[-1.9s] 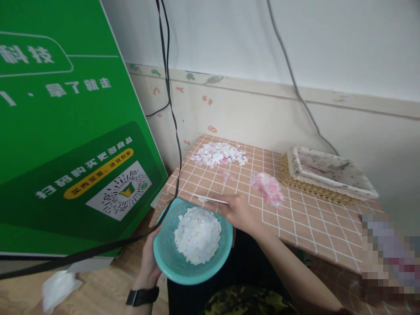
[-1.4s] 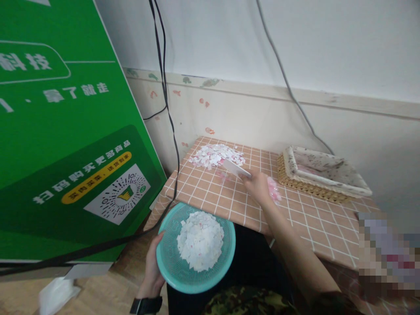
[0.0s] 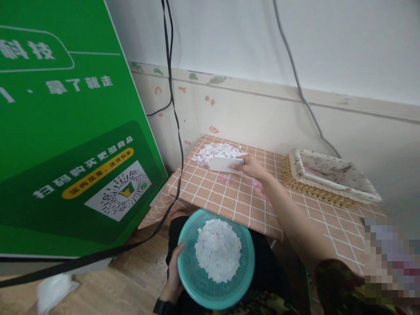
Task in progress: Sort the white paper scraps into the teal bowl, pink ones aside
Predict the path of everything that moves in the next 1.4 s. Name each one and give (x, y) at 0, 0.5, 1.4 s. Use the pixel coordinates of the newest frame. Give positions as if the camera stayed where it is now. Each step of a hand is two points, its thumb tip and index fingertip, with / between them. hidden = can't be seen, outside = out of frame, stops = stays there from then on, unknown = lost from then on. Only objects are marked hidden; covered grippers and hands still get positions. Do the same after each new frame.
white scraper card: (226, 164) (222, 167) (196, 182)
right hand: (231, 168)/(232, 169) (228, 169)/(228, 169) (208, 198)/(199, 186)

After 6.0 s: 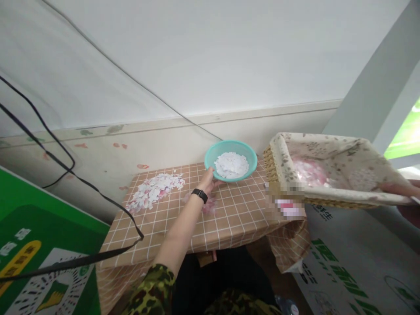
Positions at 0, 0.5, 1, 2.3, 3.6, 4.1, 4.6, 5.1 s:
teal plastic bowl: (230, 161) (236, 168) stops
white scraper card: hidden hidden hidden (244, 260) (203, 218) (203, 220) (197, 231) (186, 254)
cloth-lined wicker basket: hidden hidden (250, 266) outside (191, 282) (187, 285) (181, 286) (180, 287)

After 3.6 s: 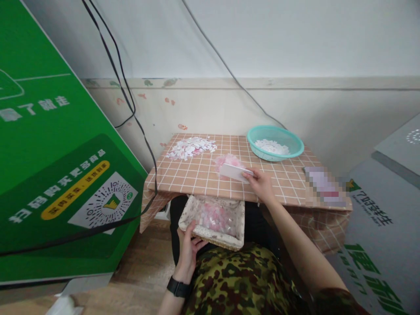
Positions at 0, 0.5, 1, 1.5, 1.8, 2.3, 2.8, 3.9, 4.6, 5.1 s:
white scraper card: (235, 173) (235, 174) (229, 180) (217, 192) (225, 173) (218, 176) (262, 175) (241, 179) (239, 178) (227, 180)
cloth-lined wicker basket: (213, 221) (210, 221) (205, 220) (204, 221) (204, 221) (204, 220) (205, 220) (214, 223) (211, 222) (209, 221)
left hand: (194, 223)/(190, 220) (190, 223)/(185, 222) (186, 222)/(182, 220) (185, 219)/(180, 218) (184, 220)/(180, 218) (184, 219)/(180, 218) (186, 222)/(183, 219) (194, 225)/(190, 221) (192, 224)/(187, 219) (190, 223)/(185, 221)
right hand: (244, 174)/(242, 171) (244, 175)/(243, 174) (239, 181)/(237, 181) (230, 191)/(227, 191) (233, 176)/(231, 174) (227, 180)/(223, 178) (272, 178)/(271, 177) (251, 181)/(252, 187) (249, 178)/(248, 182) (236, 180)/(236, 184)

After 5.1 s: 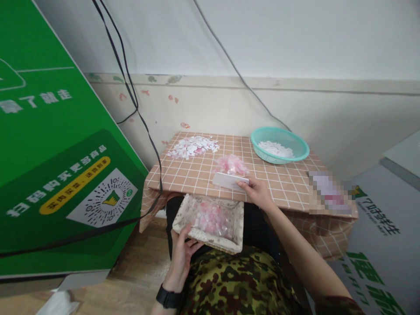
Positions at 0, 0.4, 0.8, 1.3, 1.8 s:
white scraper card: (230, 181) (233, 184) (237, 178) (229, 173) (220, 194)
right hand: (240, 182)/(238, 186) (245, 185)/(243, 188) (247, 176)/(246, 181) (239, 172)/(238, 176) (233, 190)/(233, 195)

